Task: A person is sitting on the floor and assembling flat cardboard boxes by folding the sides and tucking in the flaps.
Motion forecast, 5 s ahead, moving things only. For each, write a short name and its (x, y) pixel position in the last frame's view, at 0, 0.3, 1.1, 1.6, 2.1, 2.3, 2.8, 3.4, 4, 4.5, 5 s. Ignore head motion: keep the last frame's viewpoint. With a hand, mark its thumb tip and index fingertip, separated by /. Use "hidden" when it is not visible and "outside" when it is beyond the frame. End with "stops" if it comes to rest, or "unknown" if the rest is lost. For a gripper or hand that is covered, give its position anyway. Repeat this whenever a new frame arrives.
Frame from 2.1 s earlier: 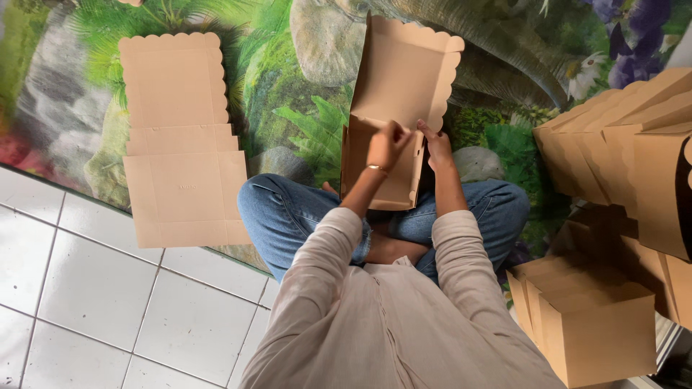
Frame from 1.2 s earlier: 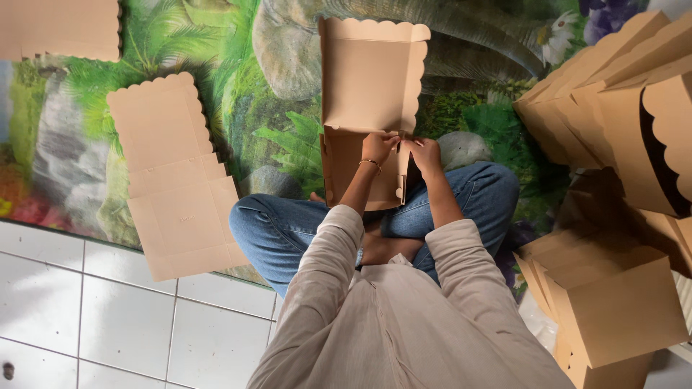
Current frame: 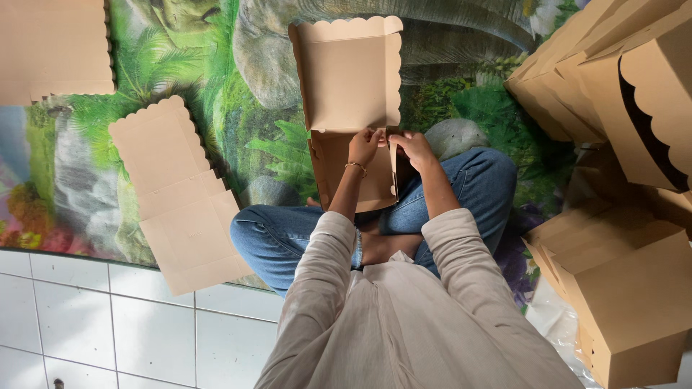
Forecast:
open cardboard box with scalloped lid: (350, 121) (352, 119) (358, 114) (360, 116) (363, 112) (364, 113) (360, 110) (349, 104) stops
left hand: (383, 131)/(379, 133) (388, 134)/(383, 135) (391, 129)/(388, 135) (390, 128)/(388, 129) (397, 126)/(395, 129) (396, 125)/(396, 128) (368, 135)/(367, 132) (314, 139)/(314, 137) (321, 138)/(322, 142) (324, 137)/(324, 139) (323, 135)/(325, 136)
right hand: (385, 138)/(390, 135) (385, 136)/(391, 135) (389, 131)/(392, 132) (390, 132)/(393, 130) (392, 128)/(393, 127) (392, 128)/(395, 128) (389, 126)/(397, 129) (305, 131)/(320, 128) (303, 147)/(308, 141) stops

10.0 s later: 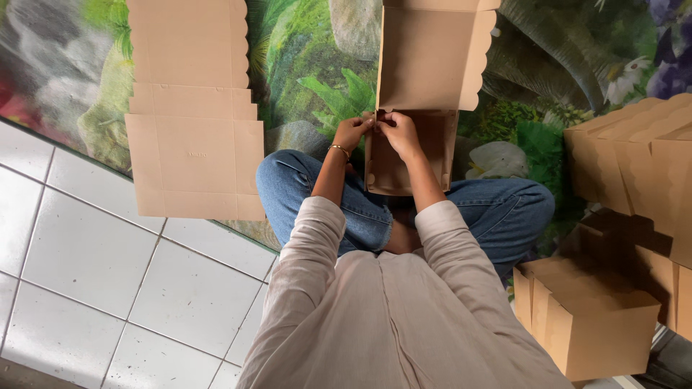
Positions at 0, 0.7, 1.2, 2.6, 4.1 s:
open cardboard box with scalloped lid: (422, 97) (418, 98) (412, 96) (400, 96) (369, 248)
left hand: (375, 122)/(372, 125) (372, 117)/(366, 119) (373, 126)/(364, 125) (361, 124)/(354, 110) (467, 236)/(469, 239)
right hand: (373, 123)/(376, 118) (378, 121)/(377, 120) (372, 119)/(373, 122) (355, 116)/(361, 116) (457, 223)/(451, 209)

